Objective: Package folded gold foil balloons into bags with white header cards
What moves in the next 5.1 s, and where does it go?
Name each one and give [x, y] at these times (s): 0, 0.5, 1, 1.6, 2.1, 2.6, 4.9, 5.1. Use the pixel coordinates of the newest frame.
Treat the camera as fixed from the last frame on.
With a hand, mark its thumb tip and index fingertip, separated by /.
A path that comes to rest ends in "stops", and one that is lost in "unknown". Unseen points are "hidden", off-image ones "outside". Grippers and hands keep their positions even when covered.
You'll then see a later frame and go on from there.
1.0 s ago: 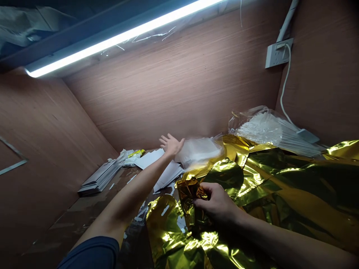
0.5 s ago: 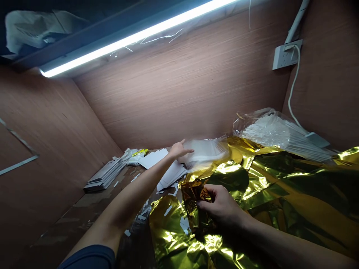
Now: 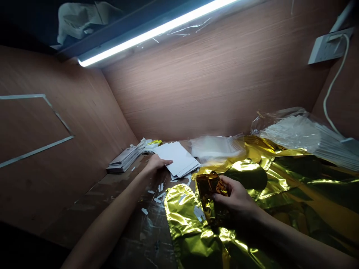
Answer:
white header card with printed back: [171, 158] [162, 157] [172, 161] [183, 165] [182, 162] [183, 168] [194, 172] [194, 171]
left hand: [171, 162]/[166, 160] [161, 160]/[160, 162] [166, 163]/[163, 162] [183, 177]/[185, 175] [209, 203]/[208, 195] [209, 201]/[210, 188] unknown
right hand: [212, 197]/[209, 184] [210, 197]/[209, 183] [209, 195]/[208, 182] [209, 202]/[207, 179] [208, 201]/[211, 181] [212, 189]/[214, 174] [211, 213]/[206, 185] [210, 212]/[205, 183]

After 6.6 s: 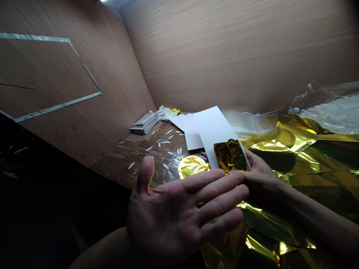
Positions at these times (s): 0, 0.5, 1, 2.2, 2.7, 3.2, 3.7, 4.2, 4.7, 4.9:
folded gold foil balloon: [231, 157] [230, 155] [230, 159] hidden hidden [228, 177] [228, 178] hidden hidden hidden
white header card with printed back: [218, 138] [217, 137] [218, 139] [233, 170] [221, 154] [222, 150] [224, 151] [224, 152] [221, 156] [221, 159]
left hand: [154, 158]/[233, 172] [172, 152]/[247, 168] [209, 122]/[214, 122] [226, 156]/[228, 140] [215, 142]/[215, 140] [214, 139]/[214, 135] [215, 139]/[215, 135] [216, 139]/[216, 136] [207, 145]/[213, 143] [205, 147]/[209, 145]
right hand: [231, 171]/[230, 155] [231, 172]/[228, 157] [231, 173]/[227, 151] [234, 148]/[226, 157] [237, 159]/[230, 152] [233, 166]/[231, 150] [233, 169]/[234, 160] [237, 157]/[232, 160] [236, 160]/[233, 166] [234, 160]/[231, 165]

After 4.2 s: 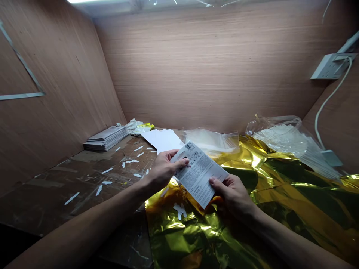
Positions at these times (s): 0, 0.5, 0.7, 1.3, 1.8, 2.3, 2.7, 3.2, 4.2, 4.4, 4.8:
white header card with printed back: [199, 174] [196, 180] [196, 182] [196, 180] [196, 179] [196, 183] [196, 183] [195, 180] [199, 174] [199, 174] [197, 185]
clear plastic bag: hidden hidden hidden hidden hidden hidden hidden hidden [205, 131] [194, 123] [167, 135]
left hand: [191, 160]/[191, 156] [182, 167]/[188, 164] [180, 169]/[184, 167] [182, 160]/[186, 167] [177, 168]/[185, 165] [178, 170]/[181, 169] [182, 172]/[183, 177] [166, 152]/[163, 160] [204, 128]/[202, 131] [191, 128]/[192, 127] [170, 141]/[163, 140]

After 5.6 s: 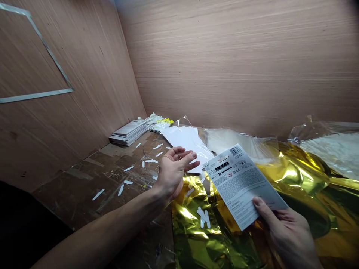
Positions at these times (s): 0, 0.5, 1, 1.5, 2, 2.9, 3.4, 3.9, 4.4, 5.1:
white header card with printed back: [243, 185] [231, 194] [228, 195] [223, 200] [232, 199] [232, 202] [233, 198] [229, 206] [229, 207] [234, 204]
clear plastic bag: [184, 140] [184, 142] [186, 137] [185, 136] [190, 139] [186, 146] [188, 146] [185, 142] [188, 133] [190, 134]
left hand: [196, 154]/[184, 151] [196, 152]/[194, 147] [196, 163]/[212, 147] [183, 157]/[216, 145] [208, 164]/[211, 154] [210, 172]/[222, 167] [209, 165]/[223, 176] [204, 164]/[223, 159] [206, 179]/[224, 157] [207, 176]/[213, 153]
right hand: [252, 201]/[248, 196] [246, 209]/[242, 224] [246, 205]/[240, 220] [248, 210]/[240, 226] [250, 205]/[243, 222] [249, 206]/[243, 224] [253, 206]/[243, 220] [249, 213]/[242, 234] [253, 219]/[242, 239] [252, 213]/[238, 222]

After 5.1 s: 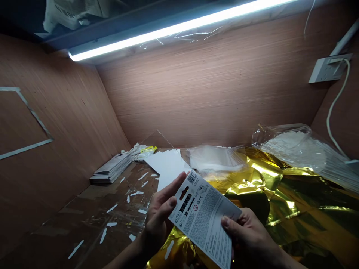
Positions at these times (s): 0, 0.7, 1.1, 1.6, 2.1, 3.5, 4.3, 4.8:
white header card with printed back: [205, 215] [207, 216] [209, 216] [210, 215] [208, 212] [200, 200] [194, 197] [196, 197]
clear plastic bag: [160, 163] [163, 165] [164, 167] [167, 171] [167, 169] [196, 191] [194, 194] [195, 195]
left hand: [175, 196]/[183, 174] [185, 190]/[190, 179] [186, 191]/[191, 180] [187, 190]/[195, 187] [183, 189]/[190, 181] [194, 192]/[191, 183] [195, 198]/[196, 189] [194, 197]/[195, 188]
right hand: [223, 220]/[216, 234] [223, 219]/[219, 235] [226, 219]/[222, 235] [226, 220]/[221, 232] [224, 216]/[219, 228] [219, 224]/[207, 214] [218, 214]/[211, 210] [219, 218]/[212, 212]

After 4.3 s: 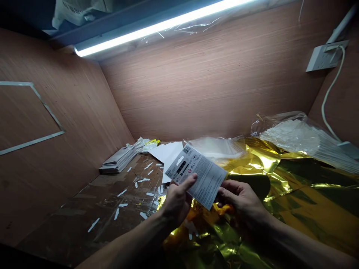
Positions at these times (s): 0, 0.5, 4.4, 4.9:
white header card with printed back: [197, 176] [198, 176] [209, 185] [212, 181]
clear plastic bag: [196, 173] [198, 175] [209, 185] [212, 181]
right hand: [219, 188]/[212, 187] [219, 191]/[213, 188] [219, 196]/[230, 198] [219, 195]/[231, 201]

